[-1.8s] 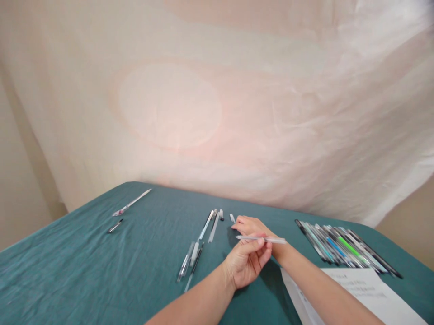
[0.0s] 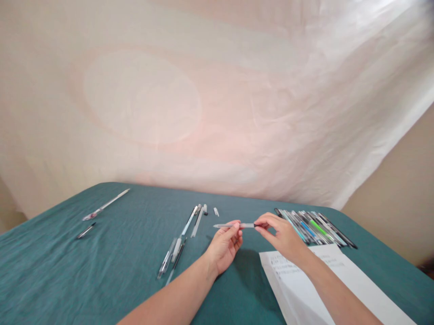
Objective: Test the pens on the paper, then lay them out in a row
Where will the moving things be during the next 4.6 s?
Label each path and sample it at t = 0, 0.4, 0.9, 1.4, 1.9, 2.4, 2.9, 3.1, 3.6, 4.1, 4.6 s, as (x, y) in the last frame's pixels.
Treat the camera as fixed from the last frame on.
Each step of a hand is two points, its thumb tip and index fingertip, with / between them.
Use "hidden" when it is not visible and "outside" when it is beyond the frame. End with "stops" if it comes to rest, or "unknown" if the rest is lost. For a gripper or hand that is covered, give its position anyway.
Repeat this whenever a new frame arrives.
translucent gel pen barrel: (234, 225) (234, 225) (234, 226) (235, 226) (234, 225) (235, 226) (234, 226) (235, 226) (240, 228) (281, 214) (316, 266)
small black end plug: (256, 226) (254, 227) (254, 228) (255, 228) (255, 228) (254, 229) (254, 229) (254, 229) (258, 231) (309, 215) (349, 276)
left hand: (238, 225)/(238, 222) (238, 225)/(239, 222) (239, 226)/(239, 223) (239, 227)/(239, 223) (239, 227)/(239, 224) (240, 227)/(239, 224) (240, 227)/(239, 224) (240, 227)/(240, 224) (242, 226)/(245, 228) (272, 263)/(274, 263) (284, 299)/(288, 288)
right hand: (260, 228)/(255, 227) (258, 229)/(255, 229) (258, 224)/(256, 235) (257, 229)/(258, 232) (258, 231)/(258, 233) (257, 232)/(259, 239) (257, 230)/(258, 241) (257, 228)/(259, 244) (253, 239)/(247, 224) (278, 212)/(271, 213) (295, 261)/(292, 259)

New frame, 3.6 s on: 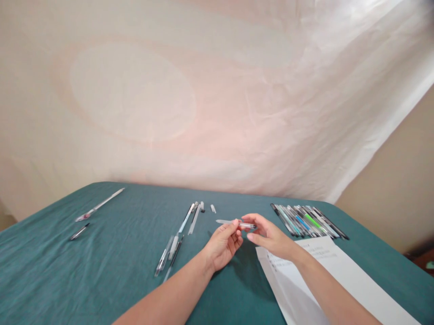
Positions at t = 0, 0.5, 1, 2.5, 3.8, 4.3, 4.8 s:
translucent gel pen barrel: (236, 224) (276, 209) (310, 258) (310, 269) (311, 269) (315, 263) (228, 206)
small black end plug: (254, 227) (300, 209) (338, 267) (337, 269) (338, 268) (341, 270) (225, 217)
left hand: (238, 222)/(241, 224) (267, 257)/(270, 257) (279, 290)/(283, 280) (278, 289)/(281, 280) (278, 289)/(280, 279) (274, 277)/(272, 277) (255, 253)/(253, 258)
right hand: (249, 234)/(243, 220) (273, 208)/(266, 209) (290, 254)/(287, 253) (290, 265)/(295, 273) (291, 265)/(296, 274) (291, 256)/(291, 263) (222, 209)/(221, 202)

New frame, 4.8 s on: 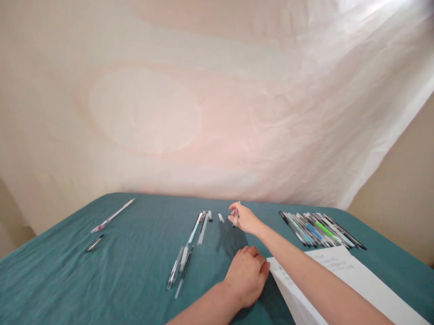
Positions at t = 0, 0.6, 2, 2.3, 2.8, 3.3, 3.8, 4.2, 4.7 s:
translucent gel pen barrel: (237, 215) (249, 220) (281, 264) (281, 264) (285, 272) (282, 270) (260, 240) (286, 224) (290, 225)
small black end plug: (234, 226) (247, 229) (311, 293) (308, 290) (312, 301) (307, 294) (293, 256) hidden hidden
clear pen cap: (221, 218) (242, 218) (250, 237) (253, 240) (256, 242) (257, 245) (240, 233) (271, 208) (281, 213)
left hand: (268, 264)/(265, 270) (261, 254)/(263, 265) (249, 233)/(251, 236) (253, 235)/(253, 240) (257, 238)/(255, 243) (256, 239)/(254, 244) (237, 228)/(235, 230) (243, 231)/(241, 230) (246, 233)/(245, 233)
right hand: (230, 218)/(230, 211) (245, 219)/(244, 214) (266, 256)/(266, 252) (265, 255)/(266, 252) (266, 257)/(261, 255) (264, 256)/(260, 256) (275, 248)/(271, 244) (296, 233)/(298, 238) (299, 234)/(303, 236)

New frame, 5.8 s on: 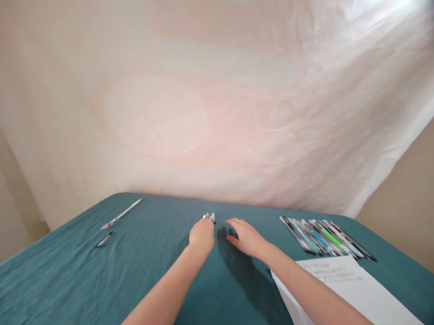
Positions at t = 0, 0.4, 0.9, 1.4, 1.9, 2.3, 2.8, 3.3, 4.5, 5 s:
translucent gel pen barrel: hidden (209, 218) (224, 230) (225, 233) (226, 235) (244, 223) (242, 227) (223, 225) (235, 228) (235, 228)
black ink refill: hidden hidden hidden hidden (228, 227) (228, 227) (256, 227) (254, 242) hidden hidden
small black end plug: (214, 222) (217, 223) (237, 235) (239, 230) (247, 239) (246, 240) (246, 240) (246, 240) hidden (247, 242)
clear pen cap: (213, 217) (214, 219) hidden hidden hidden (252, 243) stops
left hand: (210, 230)/(210, 228) (209, 228)/(212, 228) (217, 236)/(220, 234) (218, 241)/(222, 238) (220, 240)/(224, 237) (244, 231)/(243, 231) (243, 228)/(243, 229) (225, 224)/(227, 225) (235, 229)/(237, 227) (235, 229)/(236, 227)
right hand: (231, 237)/(226, 223) (216, 225)/(210, 218) (238, 238)/(233, 236) (234, 232)/(235, 231) (245, 240)/(246, 240) (249, 232)/(244, 237) (257, 227)/(252, 229) (265, 250)/(266, 258) (249, 241)/(243, 241) (247, 241)/(245, 242)

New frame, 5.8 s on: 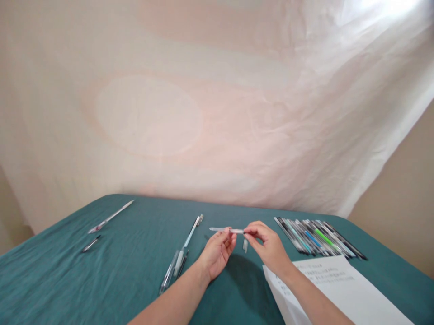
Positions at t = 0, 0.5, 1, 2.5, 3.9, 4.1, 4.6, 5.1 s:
right hand: (248, 235)/(245, 235) (249, 235)/(246, 234) (248, 236)/(246, 236) (249, 233)/(248, 243) (248, 236)/(248, 242) (249, 236)/(250, 245) (249, 238)/(250, 244) (249, 235)/(250, 242)

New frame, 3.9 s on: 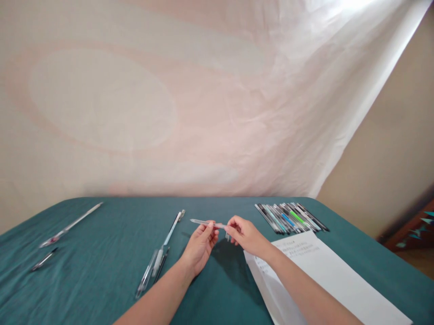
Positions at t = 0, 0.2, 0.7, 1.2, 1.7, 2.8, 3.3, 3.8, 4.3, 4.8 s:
translucent gel pen barrel: (210, 224) (210, 223) (210, 222) (210, 221) (209, 221) (246, 212) (292, 233) (295, 260) (294, 261) (294, 264)
small black end plug: hidden hidden hidden hidden hidden (254, 209) (309, 226) (318, 258) stops
left hand: (214, 225)/(214, 223) (214, 224)/(214, 223) (214, 225)/(215, 222) (215, 225)/(215, 221) (214, 223)/(215, 222) (263, 286)/(265, 284) (271, 307)/(270, 304) (271, 304)/(268, 305) (275, 317)/(276, 300) (275, 314)/(278, 301)
right hand: (227, 227)/(228, 232) (228, 227)/(230, 235) (228, 228)/(230, 234) (229, 225)/(230, 232) (228, 222)/(228, 237) (238, 218)/(231, 215) (276, 237)/(276, 241) (277, 261)/(277, 262) (278, 261)/(281, 268) (278, 261)/(283, 270)

